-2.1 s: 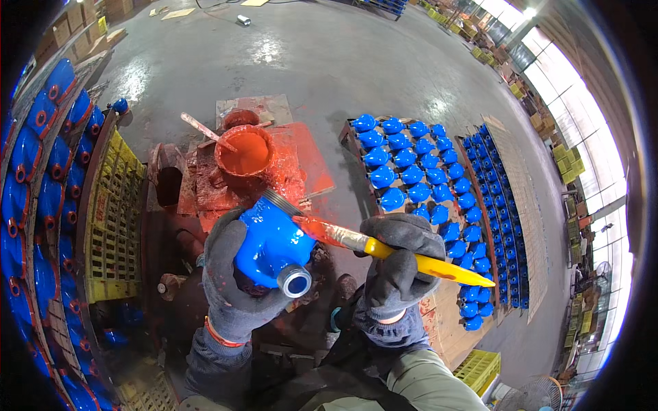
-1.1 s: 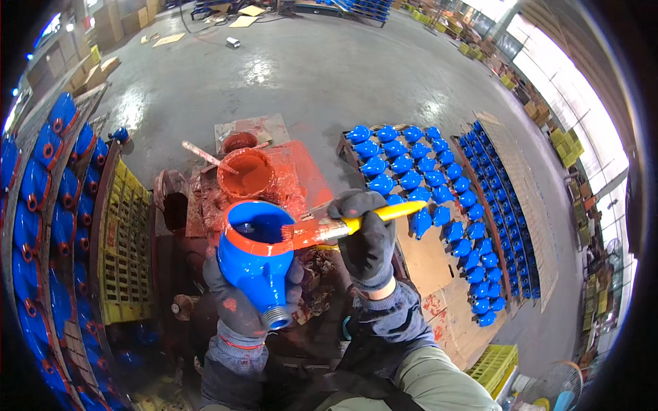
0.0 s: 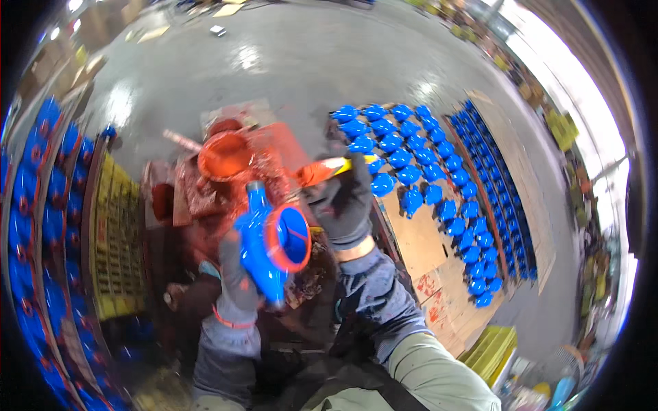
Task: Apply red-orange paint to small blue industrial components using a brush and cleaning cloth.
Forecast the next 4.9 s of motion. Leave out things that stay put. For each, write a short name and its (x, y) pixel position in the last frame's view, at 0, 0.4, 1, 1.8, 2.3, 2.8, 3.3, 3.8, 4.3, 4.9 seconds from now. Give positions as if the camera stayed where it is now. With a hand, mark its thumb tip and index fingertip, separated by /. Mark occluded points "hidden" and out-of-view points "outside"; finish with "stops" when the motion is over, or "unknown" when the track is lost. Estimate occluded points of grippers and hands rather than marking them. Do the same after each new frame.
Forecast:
yellow-handled paintbrush: (335, 166) (325, 187) (308, 180) (313, 184) (331, 187) (338, 199) (344, 210) (382, 294) hidden hidden
blue metal valve housing: (271, 240) (267, 230) (265, 245) (275, 235) (275, 252) (256, 253) (277, 210) (335, 275) (377, 224) (394, 232)
stained white cloth: hidden hidden hidden hidden hidden (195, 363) (195, 363) (195, 363) (195, 363) (208, 331)
left hand: (240, 242)/(255, 216) (283, 245)/(245, 203) (221, 231)/(251, 212) (289, 246)/(260, 215) (273, 242)/(264, 219) (251, 225)/(296, 208) (231, 219)/(276, 194) (332, 323)/(297, 291) (184, 349)/(183, 345) (215, 332)/(213, 334)
right hand: (361, 166)/(340, 150) (305, 181)/(304, 174) (326, 172)/(303, 171) (312, 173)/(300, 173) (322, 177)/(322, 175) (312, 220)/(296, 205) (331, 205)/(327, 186) (385, 284)/(342, 251) (407, 216)/(378, 204) (421, 225)/(398, 208)

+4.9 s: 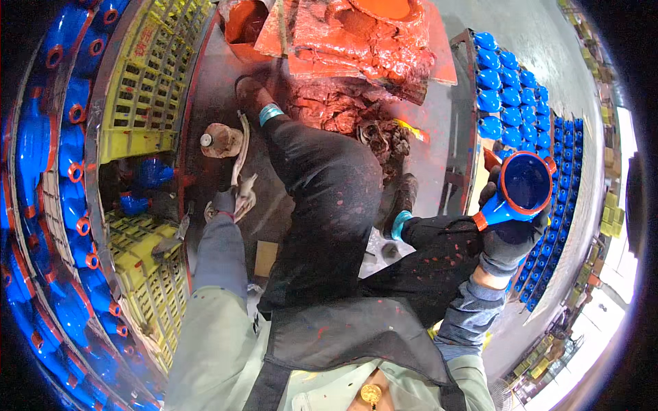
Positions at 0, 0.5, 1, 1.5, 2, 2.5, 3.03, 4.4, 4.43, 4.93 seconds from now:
yellow-handled paintbrush: hidden (539, 214) (540, 219) (543, 221) (544, 223) (541, 216) (502, 236) (514, 255) stops
blue metal valve housing: (517, 191) (502, 182) (502, 184) (506, 189) (507, 190) (501, 185) (468, 228) (487, 251) (486, 251) (481, 252)
stained white cloth: (241, 193) (262, 240) (271, 290) (252, 219) (251, 205) (244, 205) (295, 334) outside outside outside
small white-capped plastic bottle: (220, 141) (220, 141) (220, 141) (220, 141) (227, 155) (218, 146) (226, 160) (238, 204) stops
left hand: (240, 191)/(236, 192) (232, 201)/(244, 199) (263, 222)/(252, 214) (213, 154)/(202, 145) (182, 172)/(188, 171) (192, 164)/(186, 167) (205, 168)/(203, 159) (400, 305)/(404, 288) (392, 303)/(398, 286) (367, 276)/(360, 276)
right hand: (547, 207)/(530, 172) (538, 201)/(524, 168) (539, 205)/(527, 170) (540, 207)/(530, 176) (540, 209)/(529, 177) (541, 201)/(522, 167) (500, 245)/(507, 197) (496, 259)/(529, 228) (495, 259)/(528, 227) (493, 259)/(523, 225)

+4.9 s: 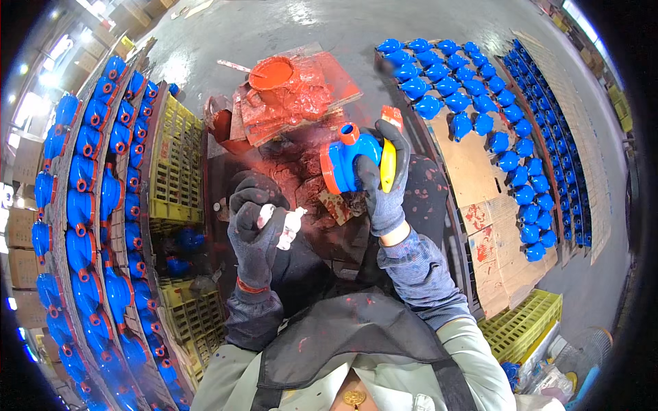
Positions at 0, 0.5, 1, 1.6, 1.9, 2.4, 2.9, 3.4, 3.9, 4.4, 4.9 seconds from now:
yellow-handled paintbrush: (389, 152) (378, 154) (374, 158) (393, 148) (393, 149) (393, 149) (391, 151) stops
stained white cloth: (285, 224) (297, 181) (253, 229) (257, 237) (298, 241) (278, 243) (274, 239) (279, 239) (270, 242) (265, 245) (240, 264)
left hand: (280, 213)/(271, 210) (294, 201)/(294, 177) (318, 225)/(324, 203) (337, 255)/(332, 247) (289, 241)/(279, 221) (237, 247)/(238, 238) (230, 243)/(228, 235) (246, 245)/(238, 239) (233, 252)/(227, 240) (232, 251)/(226, 242) (228, 257)/(223, 255)
right hand: (360, 159)/(384, 127) (341, 168)/(373, 131) (339, 169)/(369, 134) (372, 155)/(385, 128) (372, 155)/(387, 128) (372, 155)/(386, 129) (371, 157)/(385, 129) (371, 155)/(382, 129) stops

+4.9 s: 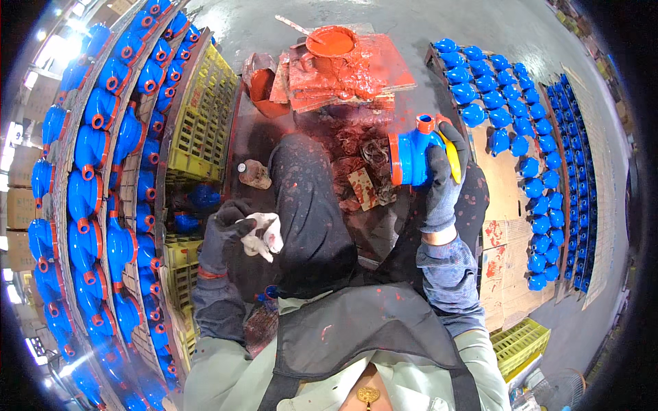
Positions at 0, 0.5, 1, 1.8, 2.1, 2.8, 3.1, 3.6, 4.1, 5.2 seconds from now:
yellow-handled paintbrush: (449, 150) (446, 151) (442, 147) (439, 150) (440, 150) (435, 154) (440, 158) (443, 152) (455, 163) (446, 162)
blue metal valve housing: (417, 156) (413, 159) (408, 155) (404, 158) (404, 156) (396, 161) (404, 162) (403, 155) (409, 156) (409, 170)
stained white cloth: (263, 234) (255, 219) (265, 207) (261, 213) (246, 198) (272, 194) (279, 196) (285, 207) (236, 211) (284, 205)
left hand: (252, 225)/(246, 221) (240, 200)/(243, 197) (247, 172)/(239, 171) (233, 192)/(228, 192) (236, 171)/(233, 167) (363, 178)/(370, 155) (375, 185)/(382, 157) (375, 222)/(379, 206) (221, 193)/(221, 194) (377, 193)/(387, 167)
right hand: (433, 149)/(445, 127) (436, 151)/(441, 129) (433, 146)/(436, 131) (427, 145)/(430, 130) (427, 148)/(432, 128) (401, 165)/(430, 130) (400, 168)/(435, 136) (412, 154)/(439, 129) (442, 147)/(426, 131) (411, 177)/(438, 142)

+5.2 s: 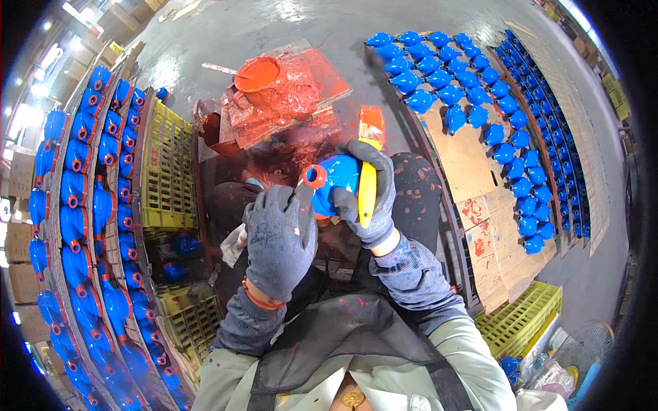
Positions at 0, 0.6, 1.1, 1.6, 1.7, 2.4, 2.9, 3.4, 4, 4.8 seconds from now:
yellow-handled paintbrush: (368, 166) (373, 158) (395, 161) (351, 191) (360, 198) (343, 187) (345, 198) (353, 192) (376, 179) (391, 175)
blue metal valve housing: (332, 185) (333, 179) (339, 167) (277, 177) (280, 176) (302, 200) (297, 197) (303, 191) (168, 197) (44, 277)
stained white cloth: (234, 244) (245, 253) (213, 245) (232, 241) stops
left hand: (308, 216)/(308, 189) (315, 250)/(314, 234) (200, 239)/(187, 226) (308, 213)/(247, 169) (301, 203)/(244, 163) (308, 222)/(293, 184) (313, 216)/(279, 175) (293, 192)/(292, 177) (160, 219)/(153, 183) (91, 180)/(85, 186)
right hand: (334, 192)/(357, 149) (351, 175)/(367, 138) (376, 158)/(361, 135) (331, 226)/(343, 188) (349, 214)/(352, 185) (337, 186)/(333, 173) (345, 198)/(342, 188) (353, 192)/(351, 182) (376, 178)/(371, 172) (389, 175)/(379, 164)

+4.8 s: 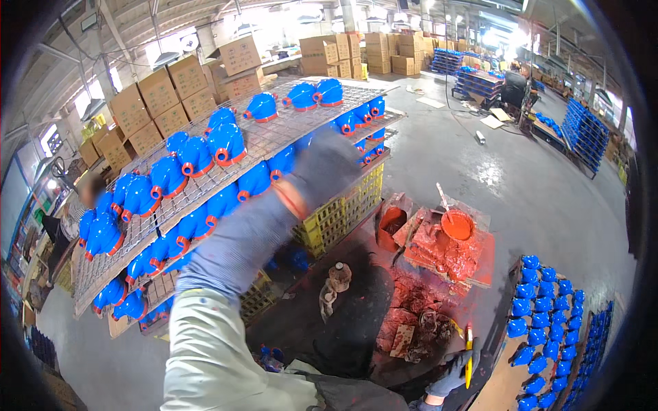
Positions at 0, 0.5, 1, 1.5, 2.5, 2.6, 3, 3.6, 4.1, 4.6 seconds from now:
yellow-handled paintbrush: (469, 354) (471, 403) outside (488, 404) (514, 390) (528, 393) (522, 346) (474, 241) (484, 253) (512, 258)
blue metal valve housing: (523, 356) (523, 356) (523, 356) (523, 356) (521, 376) (521, 380) (477, 273) (405, 193) (408, 193) (456, 225)
left hand: (345, 173)/(336, 168) (454, 355)/(460, 339) (446, 383)/(468, 374) (431, 379)/(446, 371) (447, 390)/(467, 386) (457, 389)/(475, 377) (463, 233)/(496, 246) (379, 194)/(399, 187) (381, 196)/(408, 189) (449, 267)/(435, 218)
right hand: (469, 353)/(469, 343) (474, 339)/(477, 329) outside (489, 390)/(493, 399) (499, 392)/(507, 390) (508, 391)/(521, 386) (504, 347)/(525, 330) (474, 242)/(477, 237) (487, 250)/(487, 248) (519, 261)/(517, 250)

